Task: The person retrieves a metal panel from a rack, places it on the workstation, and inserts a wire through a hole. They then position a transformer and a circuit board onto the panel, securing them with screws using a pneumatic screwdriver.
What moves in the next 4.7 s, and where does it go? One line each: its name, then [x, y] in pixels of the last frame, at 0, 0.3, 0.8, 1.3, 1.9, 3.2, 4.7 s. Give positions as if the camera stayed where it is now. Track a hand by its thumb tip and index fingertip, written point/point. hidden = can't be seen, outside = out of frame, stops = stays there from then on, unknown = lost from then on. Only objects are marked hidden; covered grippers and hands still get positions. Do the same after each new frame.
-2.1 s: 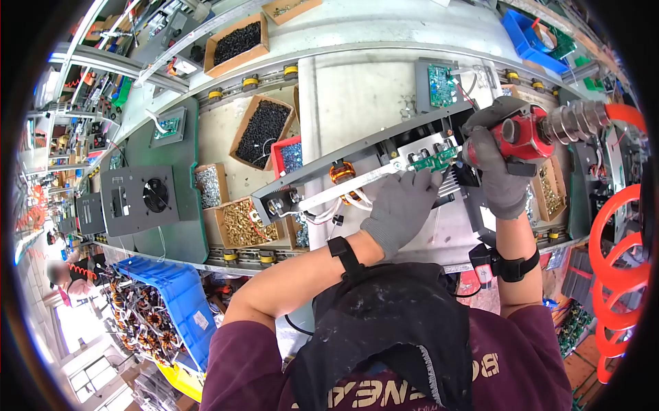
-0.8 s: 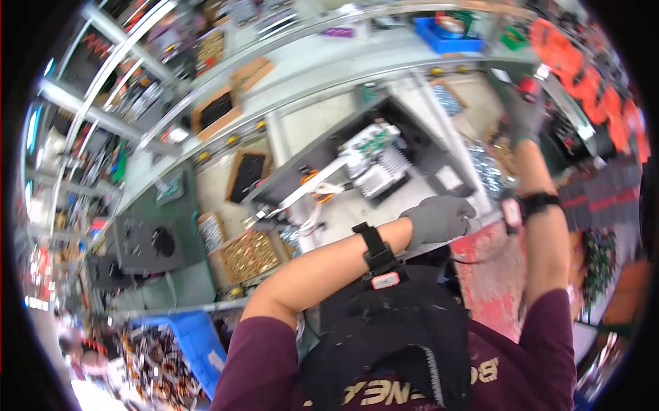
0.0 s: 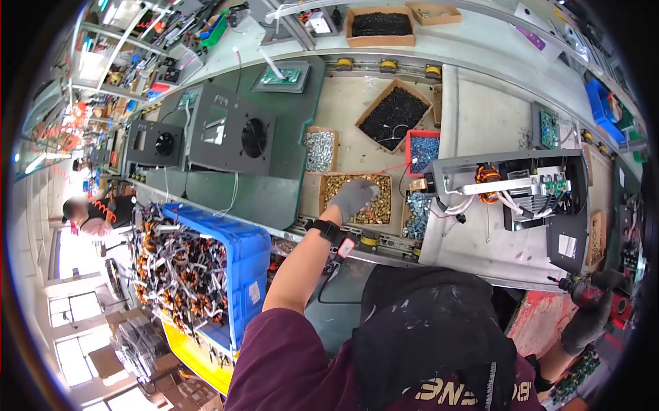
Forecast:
red pneumatic screwdriver: [599, 298] [585, 308] [577, 302] [575, 304] [593, 282] [576, 211] [584, 217]
thin red wire: [391, 169] [390, 165] hidden hidden hidden hidden [460, 234]
left hand: [378, 191]/[376, 193] [385, 155]/[382, 159] [400, 131]/[400, 127] [418, 114]/[418, 106] [422, 112]/[419, 106] [466, 202]/[467, 177] [468, 218]/[468, 215]
right hand: [608, 293]/[612, 278] [592, 298]/[600, 288] [575, 289]/[586, 281] [575, 294]/[584, 290] [591, 270]/[604, 261] [601, 198]/[587, 179] [598, 209]/[600, 179]

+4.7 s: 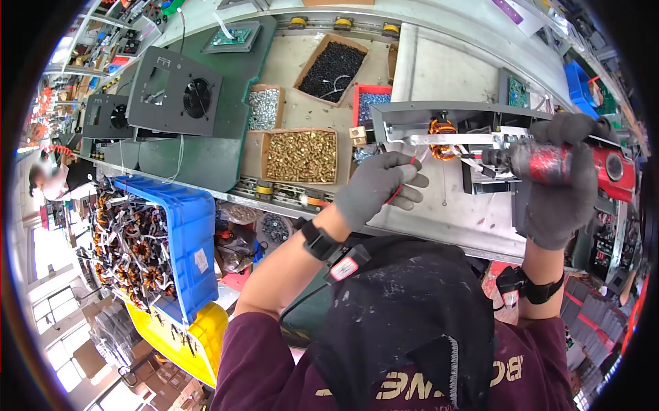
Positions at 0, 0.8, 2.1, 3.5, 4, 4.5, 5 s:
red pneumatic screwdriver: [561, 164] [484, 112] [501, 296] hidden hidden hidden hidden
silver pneumatic wrench with long socket: hidden hidden hidden hidden hidden [534, 128] [520, 128]
left hand: [413, 168]/[415, 167] [424, 156]/[428, 161] [403, 172]/[400, 172] [409, 132]/[408, 92] [405, 141]/[397, 90] [384, 145]/[379, 91] [377, 138]/[384, 96]
right hand: [580, 154]/[579, 121] [469, 105]/[485, 75] [496, 295]/[511, 290] unknown

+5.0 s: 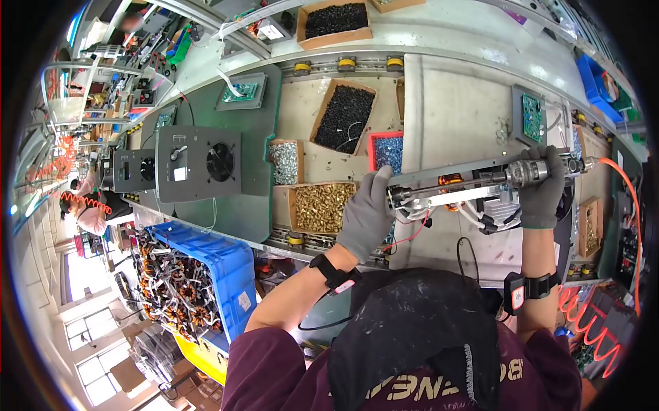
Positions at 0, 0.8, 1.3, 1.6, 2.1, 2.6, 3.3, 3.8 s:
dark metal chassis with coil and heatsink: [479, 193] [479, 193] [479, 193] [479, 193] [488, 193] [473, 190] [453, 226] [408, 290]
silver pneumatic wrench with long socket: [530, 172] [530, 171] [551, 149] hidden hidden hidden hidden hidden
left hand: [385, 208]/[387, 168] [388, 207]/[386, 166] [384, 201]/[384, 166] [383, 199]/[384, 169] [384, 201]/[385, 169] [389, 126]/[389, 84] [300, 287]/[284, 271] [314, 392]/[303, 389]
right hand: [552, 149]/[543, 152] [552, 152]/[541, 152] [574, 124]/[564, 117] unknown

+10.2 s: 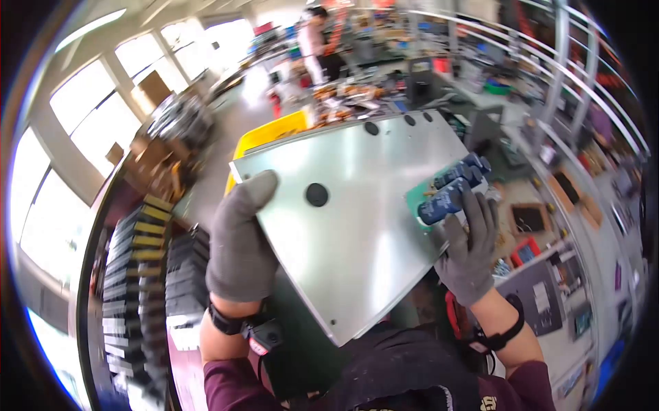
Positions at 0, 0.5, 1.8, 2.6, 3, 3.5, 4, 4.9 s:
silver metal panel with green circuit board: [350, 216] [566, 138] [591, 162] [604, 220] [596, 231] [582, 250] [585, 244] [557, 278]
black cable with metal connector: hidden hidden [588, 299] [587, 311] [571, 305] [573, 297] [575, 289] [530, 352]
left hand: [270, 181]/[294, 160] [500, 141]/[500, 126] [576, 170]/[571, 172] [596, 213]/[593, 217] [591, 220]/[589, 223] [581, 229]/[579, 235] [580, 231]/[578, 233] [548, 266]/[541, 263]
right hand: [433, 241]/[444, 218] [583, 171]/[590, 159] [578, 281]/[577, 287] [586, 315]/[586, 310] [569, 300]/[568, 293] [564, 299]/[573, 291] [574, 290]/[577, 285] [567, 300]/[566, 299]

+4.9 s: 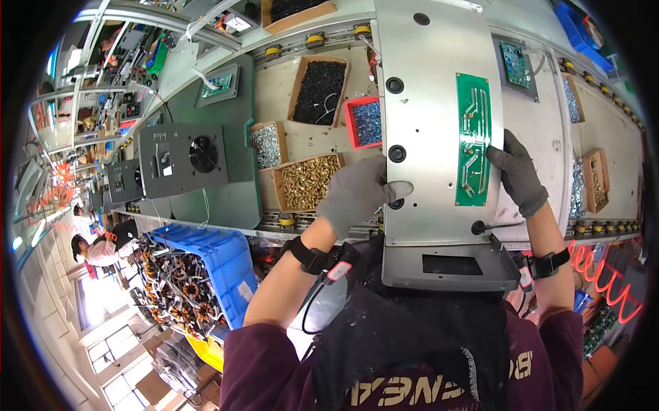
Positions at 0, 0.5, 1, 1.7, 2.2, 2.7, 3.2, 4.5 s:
red pneumatic screwdriver: hidden hidden hidden [548, 293] [541, 299] [389, 321] [359, 320] [372, 330]
silver metal panel with green circuit board: [438, 134] [443, 143] [450, 147] stops
left hand: [407, 183]/[395, 176] [405, 195]/[386, 200] [327, 194]/[319, 186] [302, 194]/[301, 186] [316, 208]/[319, 206] [327, 250]/[346, 252] [325, 265]/[342, 266] [365, 269]/[380, 270]
right hand: [490, 150]/[482, 133] [494, 176]/[490, 158] [523, 182]/[526, 163] [539, 310]/[545, 300] [533, 298]/[536, 291] [373, 333]/[398, 303] [341, 330]/[371, 306] [364, 333]/[366, 322]

